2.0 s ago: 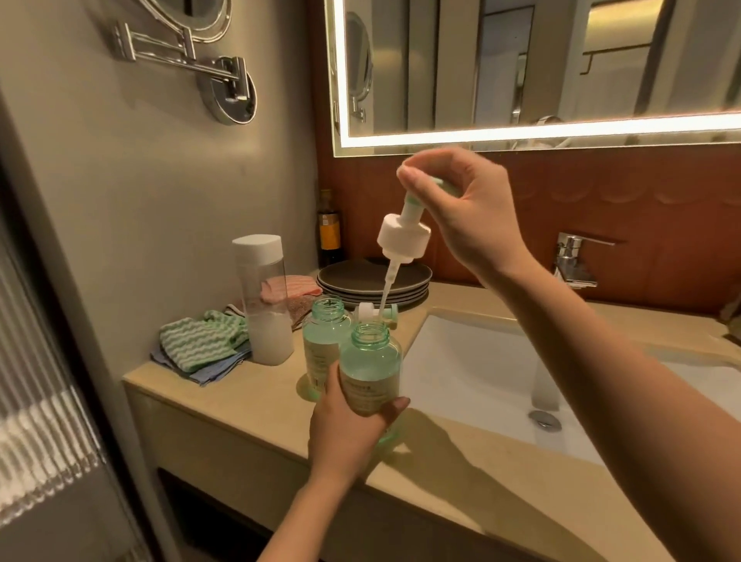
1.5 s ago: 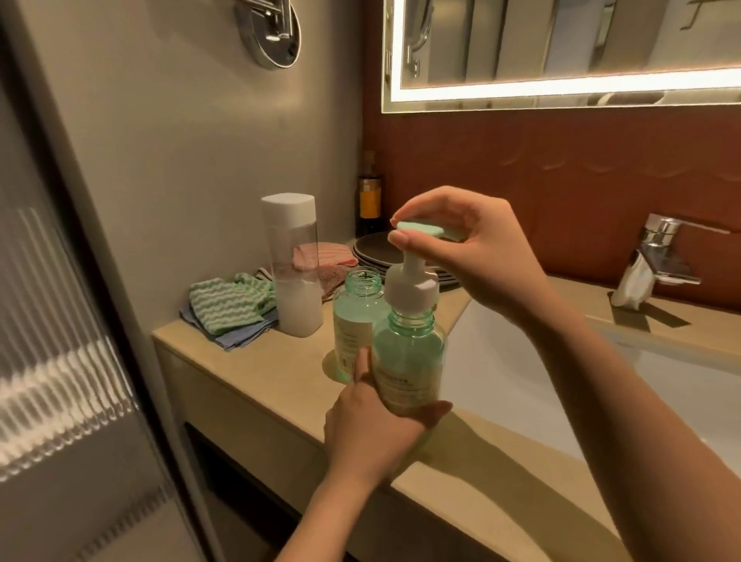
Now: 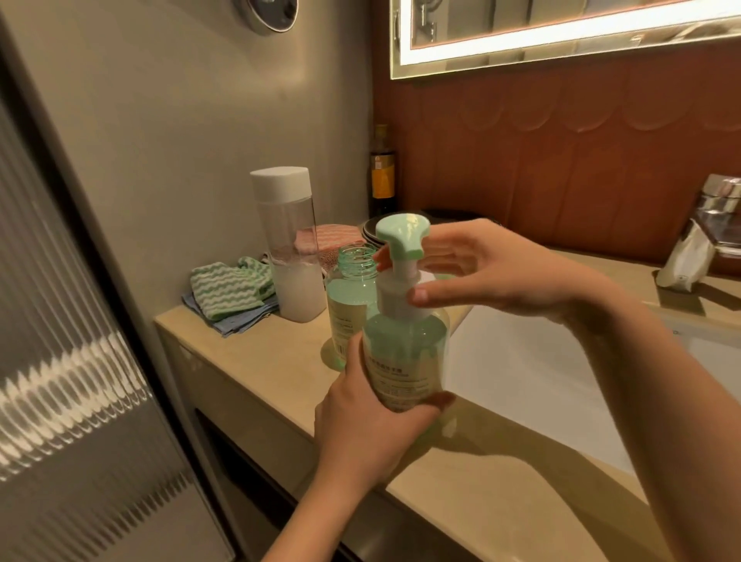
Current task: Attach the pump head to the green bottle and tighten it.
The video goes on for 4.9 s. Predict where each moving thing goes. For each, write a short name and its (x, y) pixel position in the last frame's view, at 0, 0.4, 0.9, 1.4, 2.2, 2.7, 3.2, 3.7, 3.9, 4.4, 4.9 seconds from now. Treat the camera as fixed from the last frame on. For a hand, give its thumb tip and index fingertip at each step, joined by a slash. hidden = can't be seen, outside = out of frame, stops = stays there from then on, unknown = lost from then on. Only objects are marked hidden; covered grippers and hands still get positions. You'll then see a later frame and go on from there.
left hand: (454, 403)/(373, 320) (452, 401)/(389, 339) (456, 398)/(376, 320) (457, 400)/(375, 318) (457, 402)/(372, 321) (455, 397)/(366, 318) (456, 400)/(378, 334) (453, 401)/(374, 322) stops
right hand: (393, 295)/(367, 256) (374, 301)/(358, 254) (357, 302)/(371, 265) (393, 301)/(380, 271) (388, 316)/(381, 254) (396, 304)/(370, 274) (399, 284)/(364, 250) (365, 296)/(392, 275) (399, 296)/(371, 263) (360, 308)/(367, 259) (381, 311)/(364, 282)

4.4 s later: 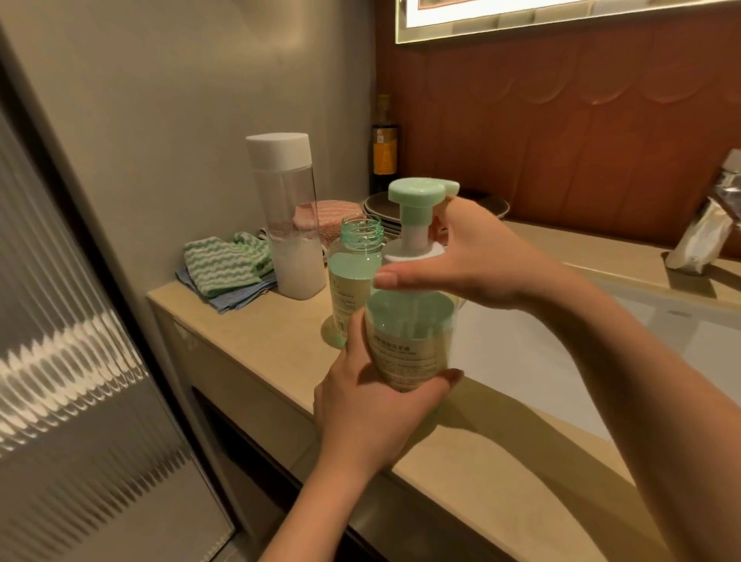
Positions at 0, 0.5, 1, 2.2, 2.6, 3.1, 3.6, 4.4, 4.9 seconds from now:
green bottle: (410, 344) (410, 344) (410, 344) (409, 344) (410, 342) (410, 342) (411, 341) (362, 359) (296, 302)
green and white pump head: (413, 260) (411, 263) (412, 267) (409, 263) (410, 267) (412, 262) (410, 266) (363, 278) (292, 235)
left hand: (462, 376)/(380, 300) (464, 377)/(375, 298) (462, 378)/(371, 294) (464, 371)/(365, 307) (468, 372)/(366, 296) (463, 375)/(372, 296) (460, 369)/(369, 295) (406, 389)/(347, 324) (332, 322)/(281, 278)
right hand: (367, 278)/(373, 228) (388, 283)/(370, 253) (413, 269)/(356, 243) (359, 281)/(368, 258) (403, 273)/(365, 240) (374, 282)/(371, 234) (409, 289)/(380, 243) (435, 198)/(393, 196) (352, 290)/(387, 224)

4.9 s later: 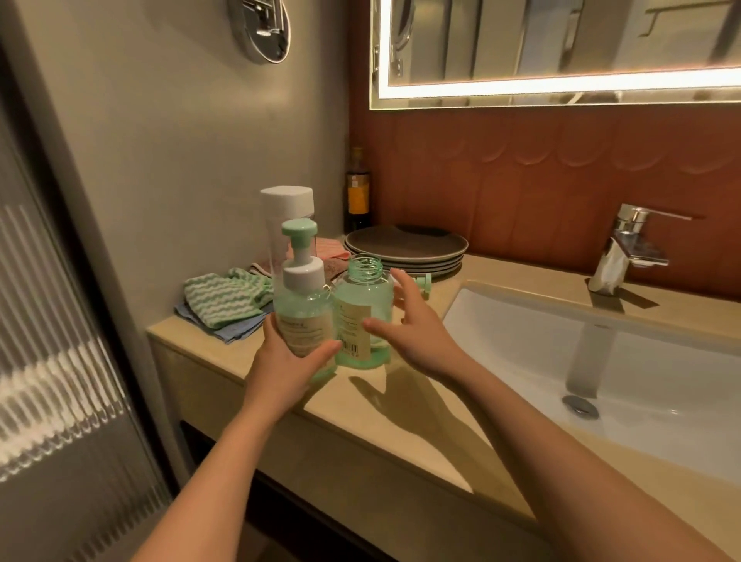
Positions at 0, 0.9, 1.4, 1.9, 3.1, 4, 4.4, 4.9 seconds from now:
green bottle: (362, 317) (365, 311) (362, 312) (366, 312) (391, 322) (399, 323) stops
green and white pump head: (412, 283) (412, 283) (412, 283) (398, 277) (500, 177) (437, 255) stops
left hand: (339, 345)/(289, 309) (391, 335)/(332, 281) (385, 338)/(330, 289) (386, 338)/(334, 291) (412, 356)/(370, 311) (417, 357)/(375, 310) (413, 339)/(378, 307) (375, 339)/(352, 285)
right hand: (361, 316)/(384, 262) (387, 299)/(386, 273) (421, 298)/(435, 265) (416, 295)/(423, 271) (519, 131)/(513, 120) (380, 226)/(381, 184) (387, 273)/(374, 253) (389, 270)/(373, 258)

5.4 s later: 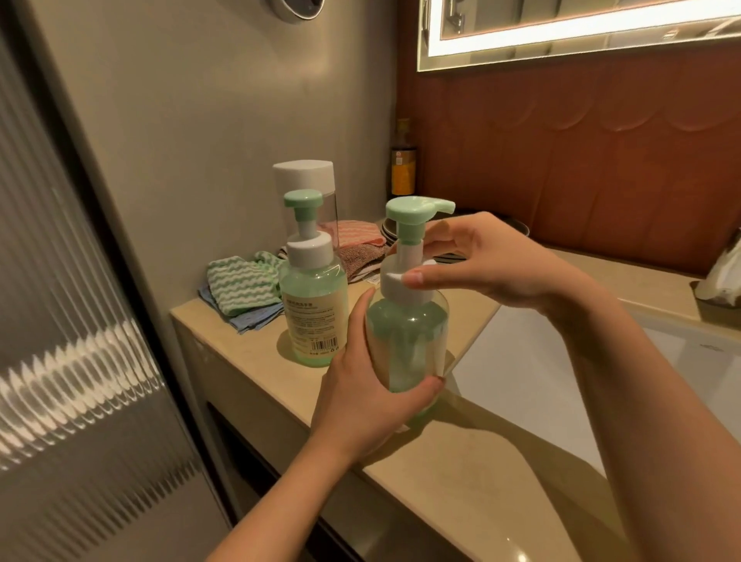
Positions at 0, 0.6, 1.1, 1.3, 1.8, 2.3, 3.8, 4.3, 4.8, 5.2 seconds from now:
left hand: (449, 384)/(380, 279) (447, 384)/(379, 288) (448, 383)/(376, 285) (449, 382)/(376, 287) (447, 382)/(375, 289) (444, 380)/(381, 301) (441, 382)/(387, 307) (443, 378)/(393, 303) (442, 380)/(394, 307) (443, 378)/(387, 308)
right hand: (405, 281)/(388, 248) (373, 296)/(373, 231) (410, 278)/(378, 254) (396, 285)/(378, 256) (398, 276)/(370, 238) (357, 288)/(376, 247) (372, 286)/(381, 243) (400, 289)/(381, 259) (392, 300)/(371, 266) (395, 300)/(374, 275)

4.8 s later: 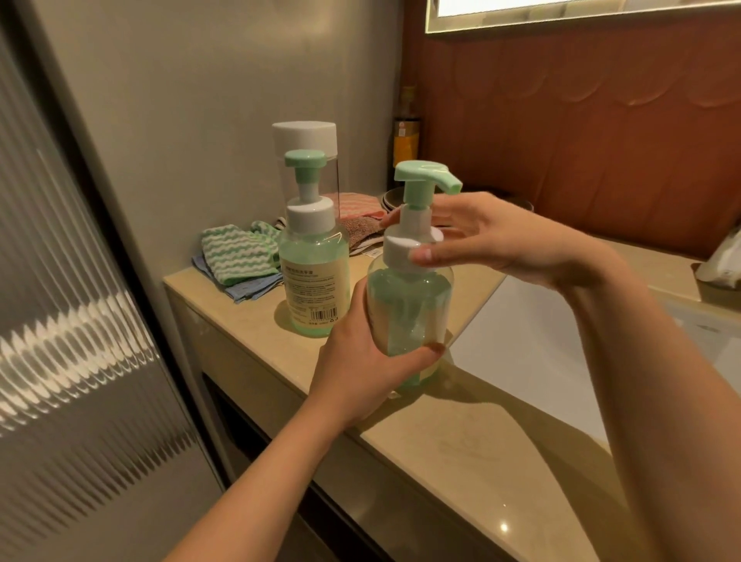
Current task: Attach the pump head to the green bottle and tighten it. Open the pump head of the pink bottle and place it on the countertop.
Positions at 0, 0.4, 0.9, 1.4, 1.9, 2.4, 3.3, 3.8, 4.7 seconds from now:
green bottle: (314, 282) (314, 282) (314, 282) (314, 282) (318, 279) (309, 274) (325, 292) hidden hidden
green bottle: (409, 317) (406, 316) (397, 309) (383, 323) (376, 294) (369, 279) (402, 302) hidden hidden
green and white pump head: (411, 248) (406, 249) (398, 245) (391, 243) (383, 226) (375, 213) (404, 216) hidden hidden
left hand: (445, 350)/(397, 278) (446, 349)/(390, 278) (438, 339)/(375, 270) (354, 299)/(304, 257) (344, 301)/(277, 257) (345, 305)/(270, 257) (663, 383)/(625, 315) outside unknown
right hand: (398, 265)/(376, 230) (401, 265)/(379, 239) (382, 260)/(370, 228) (376, 266)/(429, 188) (349, 322)/(403, 271) (339, 311)/(396, 283) (651, 314)/(613, 302) unknown

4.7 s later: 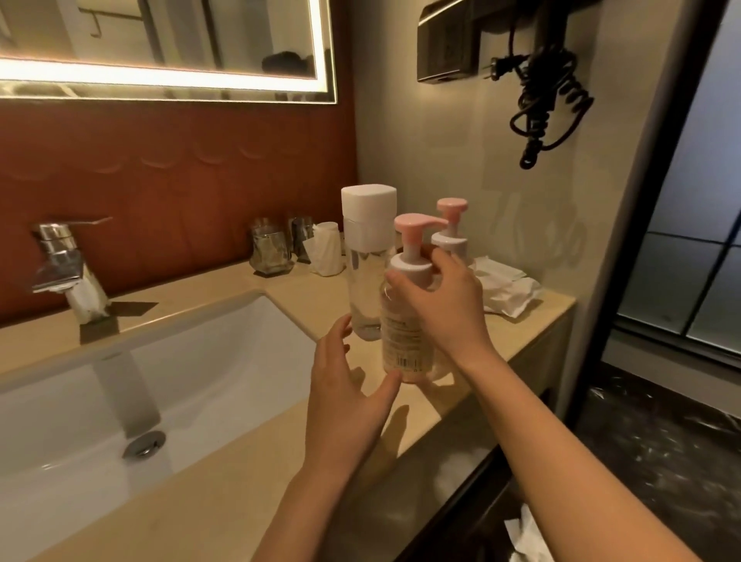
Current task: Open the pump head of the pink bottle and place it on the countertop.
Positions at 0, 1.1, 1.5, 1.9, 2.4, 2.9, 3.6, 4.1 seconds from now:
pink bottle: (408, 330) (348, 355) (350, 352) stops
pink and white pump head: (410, 270) (345, 299) stops
left hand: (410, 366)/(358, 307) (389, 367)/(342, 334) (399, 369)/(342, 328) (399, 373)/(342, 331) stops
right hand: (385, 270)/(400, 255) (292, 312)/(347, 279) (308, 314)/(326, 270) (308, 310)/(323, 271) (304, 307)/(333, 259) (304, 303)/(337, 266) (320, 314)/(330, 271) (315, 303)/(346, 270)

